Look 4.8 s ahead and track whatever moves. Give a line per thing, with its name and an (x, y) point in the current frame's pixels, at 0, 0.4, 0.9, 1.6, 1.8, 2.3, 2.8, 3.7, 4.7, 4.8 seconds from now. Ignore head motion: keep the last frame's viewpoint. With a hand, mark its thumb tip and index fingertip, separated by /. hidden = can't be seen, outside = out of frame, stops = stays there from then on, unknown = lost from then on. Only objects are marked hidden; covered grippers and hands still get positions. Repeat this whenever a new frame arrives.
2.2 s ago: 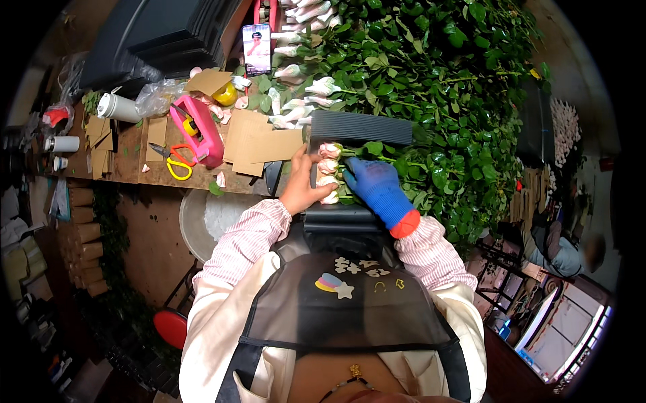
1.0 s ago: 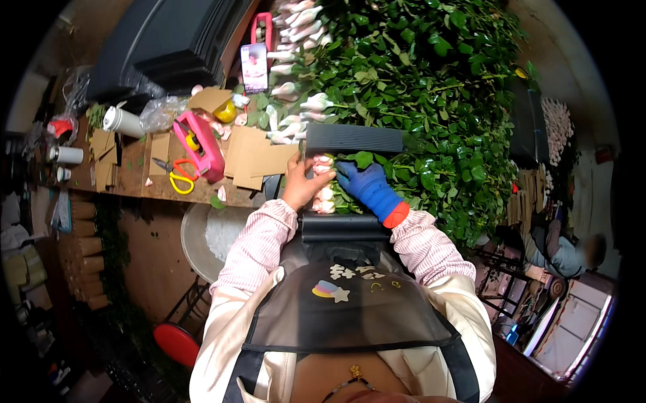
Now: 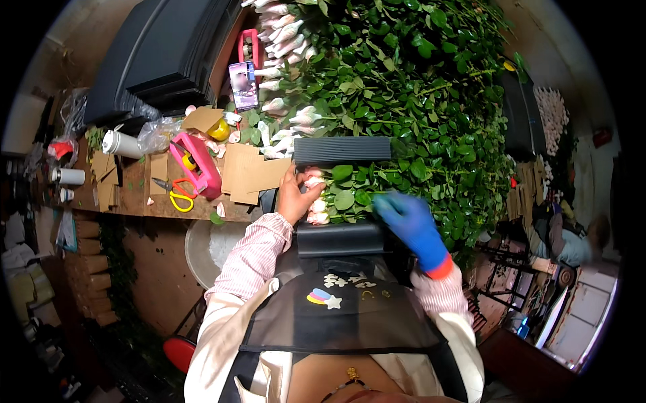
black corrugated wrapping sheet: (341, 196) (351, 226) (342, 190) (342, 192) (345, 190) (342, 195) (354, 166) (346, 191) stops
brown cardboard rectangle: (268, 174) (268, 174) (268, 174) (268, 174) (268, 174) (268, 174) (267, 170) (328, 195) stops
left hand: (321, 188)/(307, 180) (319, 188)/(306, 172) (286, 184)/(296, 181) (339, 208)/(340, 175) (338, 207)/(341, 175) (338, 205)/(339, 176) (351, 194)/(352, 173) (294, 200)/(297, 187) (317, 208)/(320, 199) (316, 209)/(319, 199)
right hand: (372, 207)/(375, 205) (408, 244)/(398, 245) (343, 220)/(345, 203) (377, 190)/(374, 178) (400, 176)/(408, 175) (363, 169)/(358, 152) (271, 163)/(268, 155) (336, 189)/(343, 193) (405, 139)/(406, 128) (392, 163)/(391, 158)

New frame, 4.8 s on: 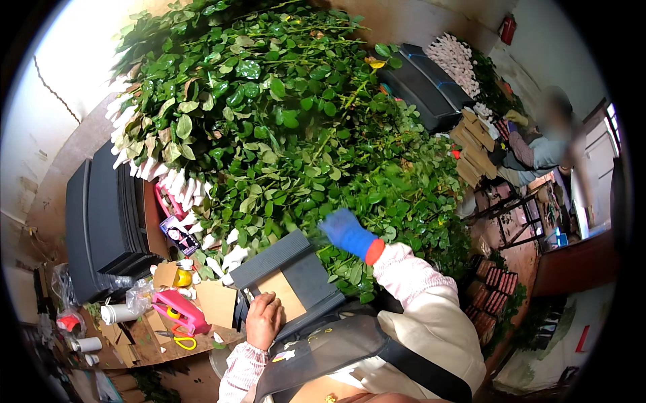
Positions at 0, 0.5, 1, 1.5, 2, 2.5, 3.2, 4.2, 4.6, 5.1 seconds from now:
long-stemmed rose with a yellow leaf: (323, 134) (317, 145) (335, 137) (328, 101) (369, 198) (372, 257) (361, 269) (366, 275) (362, 274) (355, 281)
long-stemmed rose with netted bud: hidden hidden hidden hidden hidden hidden (313, 174) (325, 179) (322, 165) (333, 199)
left hand: (280, 309)/(278, 302) (282, 310)/(279, 302) (283, 310)/(280, 302) (282, 309)/(279, 300) (292, 318)/(271, 292) (291, 320)/(286, 310) (293, 321)/(289, 311) (292, 320)/(287, 309) stops
right hand: (326, 231)/(324, 226) (313, 161)/(311, 155) (338, 144)/(330, 143) (337, 96)/(330, 95) (417, 180)/(404, 172) (405, 227)/(403, 221) (322, 179)/(315, 167) (344, 174)/(331, 158) (355, 167)/(334, 156) (350, 191)/(320, 185)

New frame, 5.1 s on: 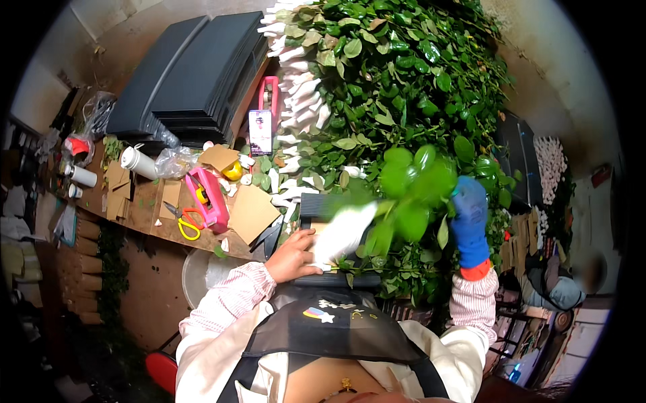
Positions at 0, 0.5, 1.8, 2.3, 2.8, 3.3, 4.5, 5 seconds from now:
long-stemmed rose with netted bud: (429, 196) (391, 259) (388, 266) (388, 266) (388, 266) (388, 266) hidden hidden
long-stemmed rose with netted bud: (419, 176) (419, 176) (407, 193) (416, 176) (418, 150) (429, 169) stops
long-stemmed rose with netted bud: hidden hidden hidden hidden hidden (401, 198) (414, 236) (406, 251)
left hand: (318, 272)/(321, 257) (317, 273)/(323, 245) (316, 262)/(322, 253) (314, 261)/(319, 252) (314, 261)/(319, 252) (314, 260)/(319, 251) (315, 258)/(316, 227) (313, 257)/(322, 240)
right hand: (452, 200)/(441, 179) (410, 267)/(402, 258) (405, 210)/(402, 195) (417, 186)/(410, 180) (448, 152)/(439, 135) (411, 197)/(411, 193) (422, 248)/(408, 238) (425, 238)/(426, 220)

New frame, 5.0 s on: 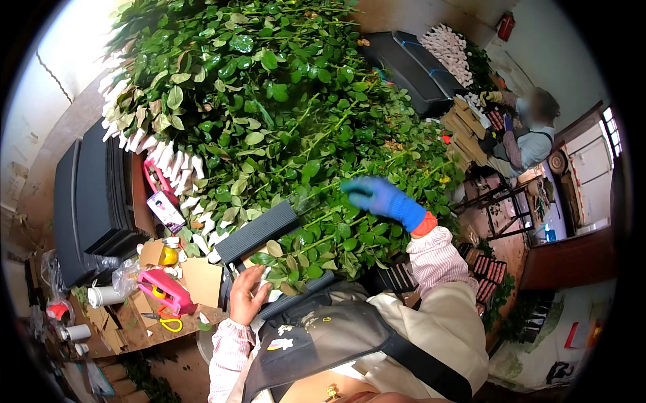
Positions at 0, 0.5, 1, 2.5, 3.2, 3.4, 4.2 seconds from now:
long-stemmed rose with netted bud: hidden hidden hidden (297, 168) (289, 156) (271, 141) hidden
right hand: (351, 206)/(343, 189) (371, 153)/(365, 150) (320, 144)/(310, 139) (316, 177)/(308, 173) (291, 155)/(286, 148) (298, 136)/(287, 127) (312, 159)/(307, 153)

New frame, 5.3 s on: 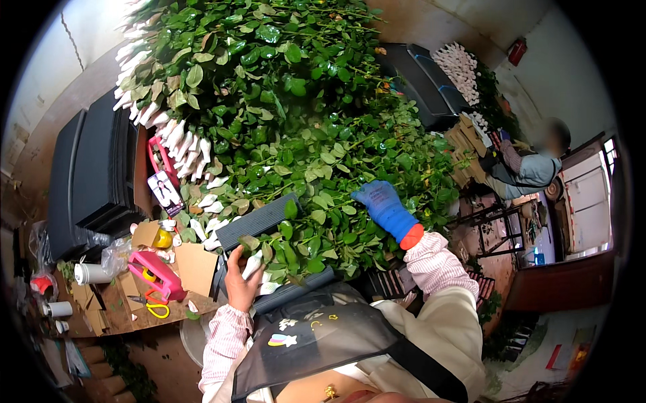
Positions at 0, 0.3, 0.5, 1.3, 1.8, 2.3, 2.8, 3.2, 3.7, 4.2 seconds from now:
long-stemmed rose with netted bud: (348, 205) (348, 219) (345, 222) (339, 233) hidden hidden hidden hidden hidden hidden
long-stemmed rose with netted bud: hidden hidden hidden hidden hidden (258, 8) (279, 34) (305, 151) hidden hidden
left hand: (262, 269)/(241, 247) (262, 268)/(250, 251) (263, 269)/(251, 252) (266, 273)/(252, 258) (268, 271)/(253, 257) (269, 274)/(256, 255) (270, 279)/(266, 263) (262, 266)/(259, 257) (273, 282)/(263, 264) (268, 274)/(258, 257)
right hand: (368, 200)/(357, 195) (362, 212)/(353, 205) (363, 208)/(353, 201) (305, 188)/(299, 175) (281, 152)/(275, 147) (248, 15)/(250, 0) (299, 46)/(289, 31) (319, 114)/(309, 99) outside outside

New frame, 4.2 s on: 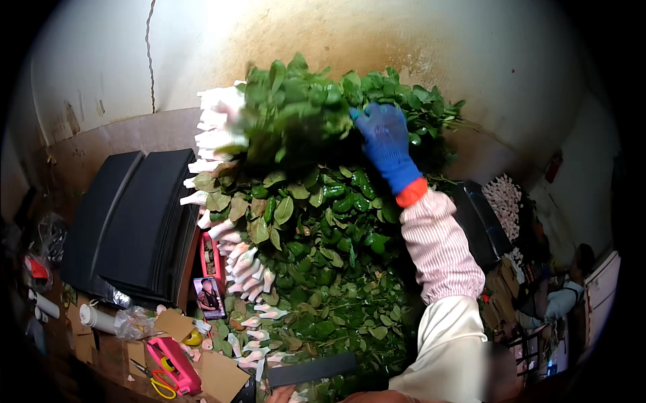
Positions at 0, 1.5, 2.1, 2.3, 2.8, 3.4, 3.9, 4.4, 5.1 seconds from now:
bunch of leafy roses with netted buds: (338, 116) (353, 307) stops
long-stemmed rose with netted bud: hidden (371, 283) (378, 366) (375, 369) (369, 370) (369, 363) (372, 363) (368, 362) (366, 371)
white foam net bud sleeve: hidden (273, 306) (294, 387) (297, 387) (297, 383) (255, 377) hidden hidden hidden
white foam net bud sleeve: hidden hidden hidden hidden hidden (286, 386) (270, 389) hidden hidden
left hand: (294, 401)/(288, 383) (301, 401)/(289, 383) (301, 397)/(291, 377) (299, 397)/(288, 377) (304, 395)/(290, 378) (261, 389)/(259, 393) (258, 388)/(260, 395) (287, 398)/(284, 400) outside
right hand: (366, 132)/(353, 117) (397, 287)/(389, 270) (402, 363)/(396, 354) (402, 367)/(394, 354) (321, 377)/(325, 367) (324, 380)/(328, 369) (326, 379)/(329, 369) (327, 381)/(327, 367) (318, 399)/(324, 392)

